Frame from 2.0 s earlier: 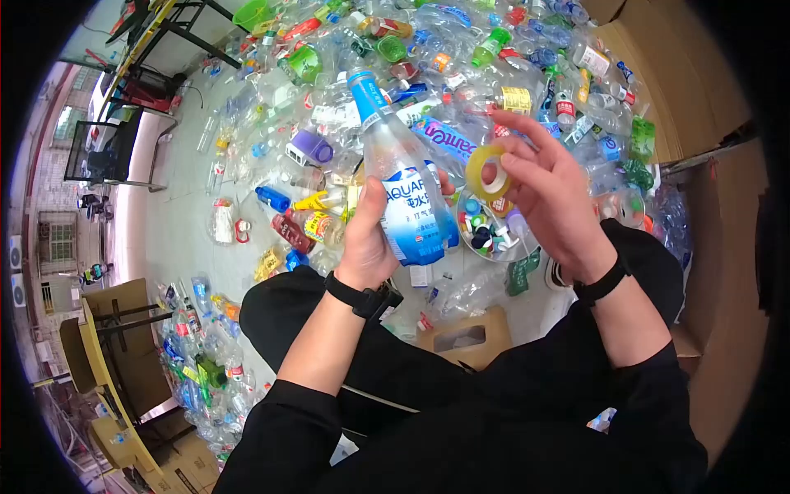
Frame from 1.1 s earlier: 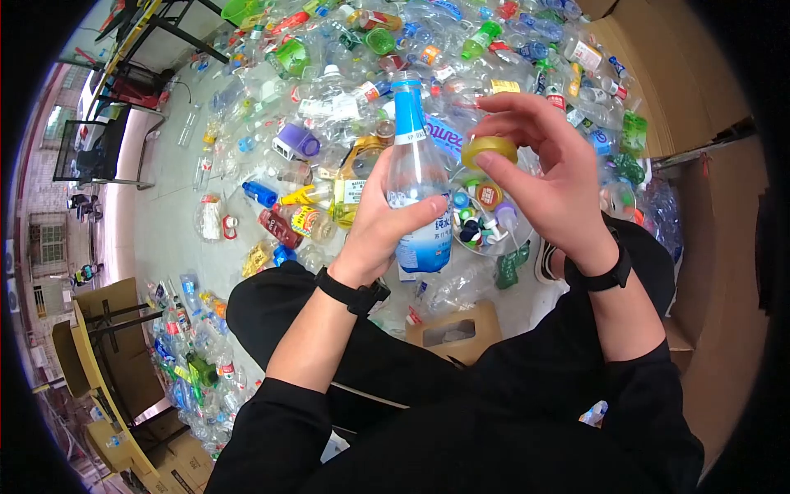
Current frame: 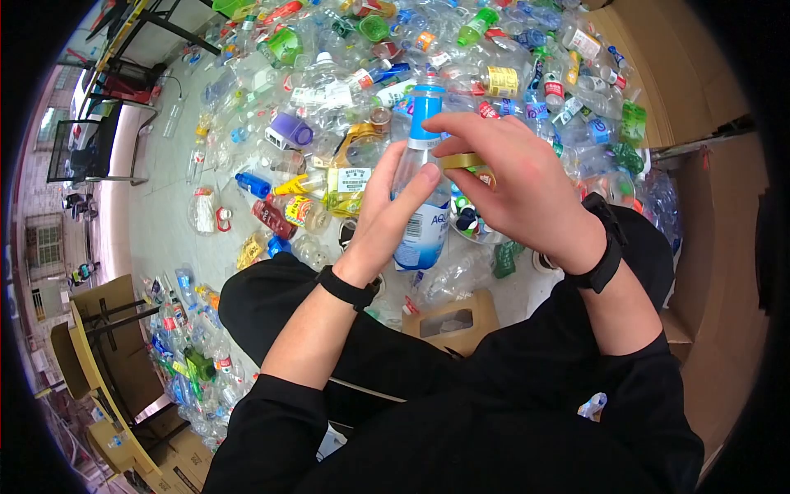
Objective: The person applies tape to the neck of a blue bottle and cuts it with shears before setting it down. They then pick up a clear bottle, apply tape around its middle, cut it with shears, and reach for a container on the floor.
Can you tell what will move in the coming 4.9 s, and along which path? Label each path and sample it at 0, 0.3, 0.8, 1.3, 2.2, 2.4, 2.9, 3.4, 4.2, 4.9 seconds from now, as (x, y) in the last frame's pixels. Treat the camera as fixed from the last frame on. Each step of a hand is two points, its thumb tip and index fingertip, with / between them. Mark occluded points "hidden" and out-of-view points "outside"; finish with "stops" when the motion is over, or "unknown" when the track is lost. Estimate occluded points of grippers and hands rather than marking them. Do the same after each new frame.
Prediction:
blue-labeled Aquafina bottle: (422, 183) (425, 184) (424, 184) (415, 186) (406, 188) (402, 186) (397, 194) (408, 196) (368, 205) (385, 191)
yellowish tape roll: (462, 161) (463, 164) (465, 160) (470, 153) (454, 155) (449, 149) (436, 151) (445, 160) (404, 159) (423, 153)
left hand: (434, 168)/(433, 143) (439, 172)/(436, 149) (423, 167)/(436, 142) (394, 155)/(433, 145) (377, 151)/(433, 148) (368, 147)/(422, 139) (354, 161)/(420, 143) (356, 153)/(426, 142) (302, 170)/(378, 136) (327, 159)/(401, 132)
right hand: (465, 171)/(439, 129) (464, 171)/(435, 129) (464, 173)/(434, 124) (469, 168)/(451, 138) (463, 166)/(449, 149) (459, 161)/(448, 142) (450, 160)/(439, 128) (462, 168)/(460, 130) (452, 361)/(453, 349) (531, 162)/(488, 205)

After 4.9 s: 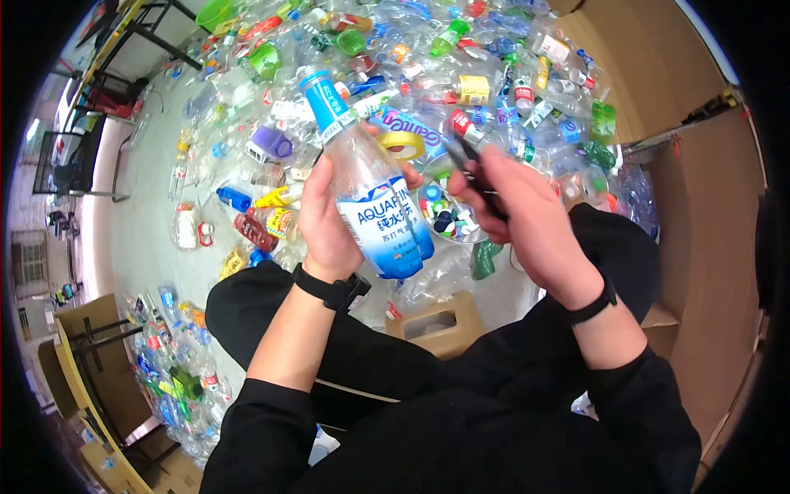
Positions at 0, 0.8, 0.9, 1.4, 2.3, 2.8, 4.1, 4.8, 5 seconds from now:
blue-labeled Aquafina bottle: (367, 183) (400, 180) (403, 179) (387, 179) (407, 180) (411, 181) (370, 165) (405, 156) (409, 158)
yellowish tape roll: (400, 147) (435, 147) (438, 147) (424, 143) (445, 146) (447, 150) (449, 153) (456, 183) (453, 183)
small black shears: (476, 177) (436, 165) (438, 163) (469, 158) (484, 138) (476, 142) (484, 126) (474, 161) (471, 166)
left hand: (314, 153)/(379, 130) (368, 157)/(411, 130) (371, 156)/(411, 128) (345, 144)/(393, 130) (373, 152)/(411, 130) (384, 153)/(420, 128) (320, 134)/(382, 119) (405, 141)/(391, 120) (404, 139)/(396, 119)
right hand: (497, 146)/(460, 189) (449, 155)/(445, 200) (452, 157)/(446, 200) (453, 158)/(468, 193) (452, 161)/(457, 123) (454, 161)/(457, 130) (463, 139)/(466, 140) (453, 178)/(458, 159) (449, 185)/(454, 157)

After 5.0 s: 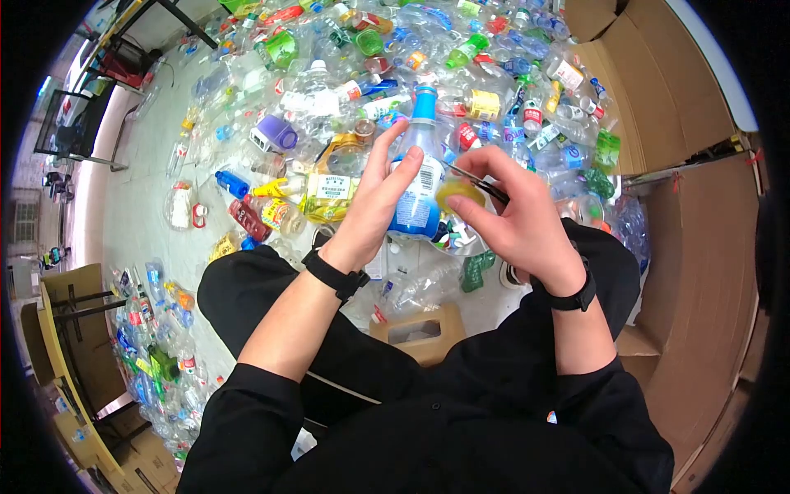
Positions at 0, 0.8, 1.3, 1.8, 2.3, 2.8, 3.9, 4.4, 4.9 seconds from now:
yellowish tape roll: (460, 199) (458, 189) (458, 185) (457, 186) (457, 187) (456, 186) (689, 259) (706, 237) (645, 238)
small black shears: (480, 184) (476, 176) (485, 175) (484, 174) (477, 176) (485, 171) (647, 216) (669, 191) (554, 166)
left hand: (417, 150)/(410, 127) (422, 171)/(402, 127) (415, 162)/(407, 132) (424, 173)/(412, 134) (432, 170)/(414, 136) (429, 173)/(412, 136) (414, 160)/(407, 132) (417, 158)/(410, 135) (410, 163)/(399, 132)
right hand: (457, 200)/(465, 174) (448, 193)/(453, 165) (456, 185)/(456, 161) (456, 183)/(458, 159) (453, 184)/(455, 164) (457, 179)/(459, 162) (711, 211)/(648, 100) (723, 233)/(591, 148) (643, 179)/(567, 85)

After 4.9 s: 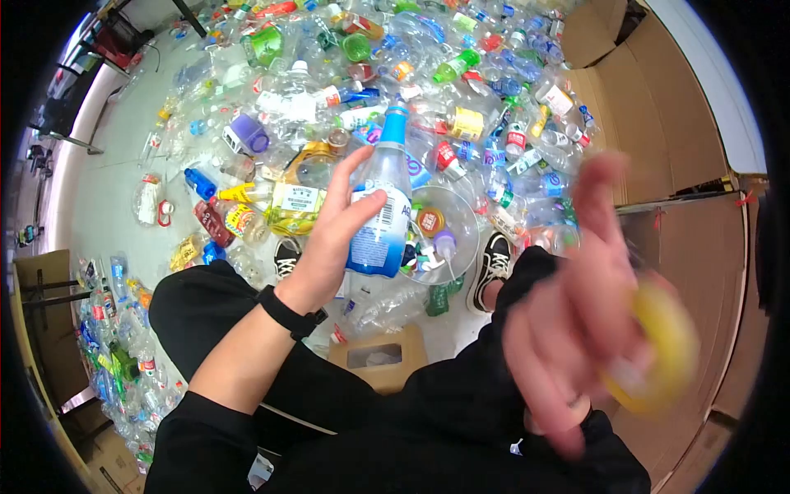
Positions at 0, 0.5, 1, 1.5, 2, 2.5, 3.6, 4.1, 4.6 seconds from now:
yellowish tape roll: (652, 348) (430, 211) (410, 215) (416, 225) (412, 224) (410, 224) (411, 228) (407, 215) (418, 192)
small black shears: (554, 230) (481, 202) (468, 201) (471, 208) (467, 209) (464, 205) (479, 197) (484, 188) (484, 188)
left hand: (379, 193)/(372, 153) (392, 206)/(380, 151) (407, 220)/(373, 142) (410, 229)/(389, 147) (405, 228)/(382, 148) (401, 228)/(380, 151) (408, 229)/(392, 154) (395, 215)/(385, 152) (393, 198)/(372, 144)
right hand: (666, 277)/(591, 134) (442, 213)/(469, 155) (433, 213)/(435, 176) (441, 222)/(440, 204) (436, 220)/(437, 198) (430, 217)/(436, 206) (446, 209)/(438, 201) (455, 194)/(446, 195) (434, 199)/(461, 163)

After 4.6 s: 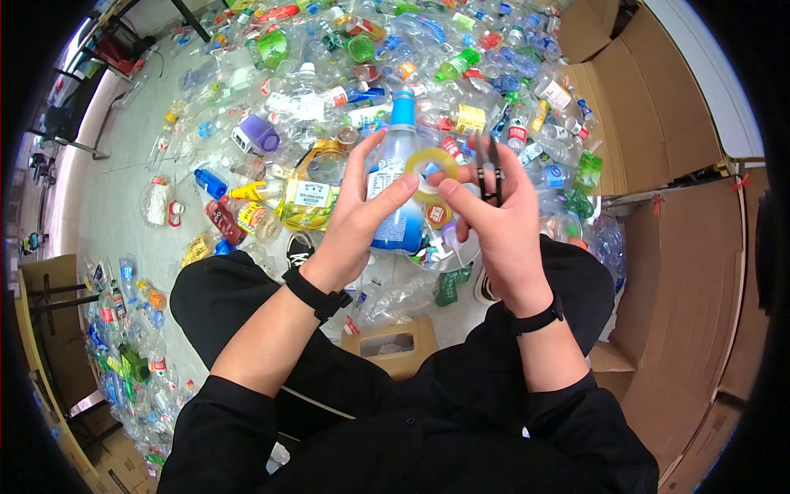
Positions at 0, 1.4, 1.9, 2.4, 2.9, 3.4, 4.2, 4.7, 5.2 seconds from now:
blue-labeled Aquafina bottle: (399, 177) (405, 177) (383, 165) (381, 164) (383, 158) (408, 153) (400, 167) (393, 164) (394, 163)
yellowish tape roll: (432, 175) (448, 211) (440, 196) (436, 201) (431, 204) (441, 203) (457, 197) (452, 195) (457, 189)
small black shears: (490, 170) (469, 205) (483, 201) (477, 213) (459, 192) (472, 184) (481, 178) stops
left hand: (411, 180)/(388, 136) (420, 197)/(393, 137) (371, 173)/(388, 133) (346, 167)/(406, 143) (348, 165)/(402, 141) (362, 162)/(404, 152) (396, 175)/(437, 170) (392, 182)/(438, 173) (392, 180)/(432, 168)
right hand: (448, 180)/(469, 150) (441, 220)/(450, 185) (459, 208)/(461, 185) (444, 211)/(447, 192) (419, 213)/(438, 197) (428, 205)/(447, 207) (437, 207)/(449, 196) (432, 195)/(449, 190) (441, 194)/(450, 187)

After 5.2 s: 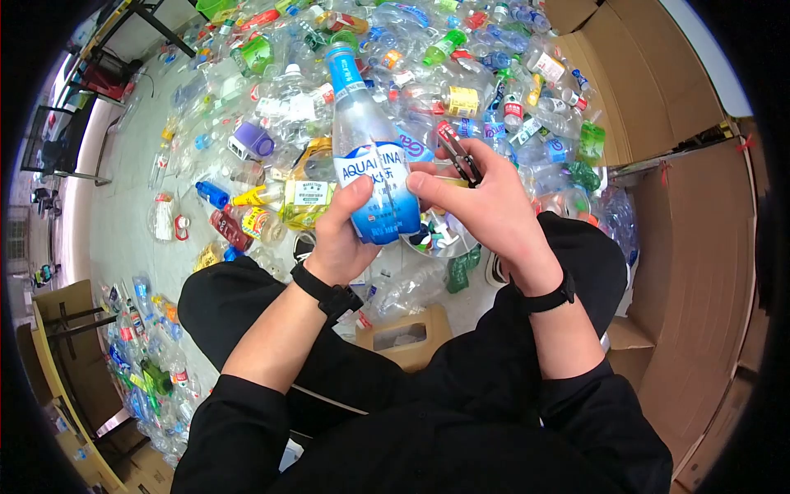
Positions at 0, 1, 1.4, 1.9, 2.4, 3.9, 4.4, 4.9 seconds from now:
blue-labeled Aquafina bottle: (369, 154) (347, 149) (355, 150) (354, 150) (364, 151) (336, 145) (367, 143) (401, 164)
yellowish tape roll: (438, 173) (416, 157) (430, 160) (439, 154) (423, 163) (408, 158) (454, 149) (448, 170)
small black shears: (460, 158) (422, 186) (479, 157) (482, 146) (495, 149) (475, 150) (507, 142) (499, 174)
left hand: (364, 172)/(413, 154) (339, 160)/(382, 135) (343, 159)/(391, 135) (334, 166)/(395, 145) (359, 173)/(402, 144) (299, 152)/(369, 132) (336, 141)/(382, 138) (387, 157)/(405, 156)
right hand: (419, 179)/(433, 171) (426, 176)/(423, 216) (442, 168)/(463, 138) (443, 161)/(450, 149) (445, 161)/(461, 149) (431, 160)/(432, 135) (465, 144)/(466, 117) (451, 171)/(468, 145)

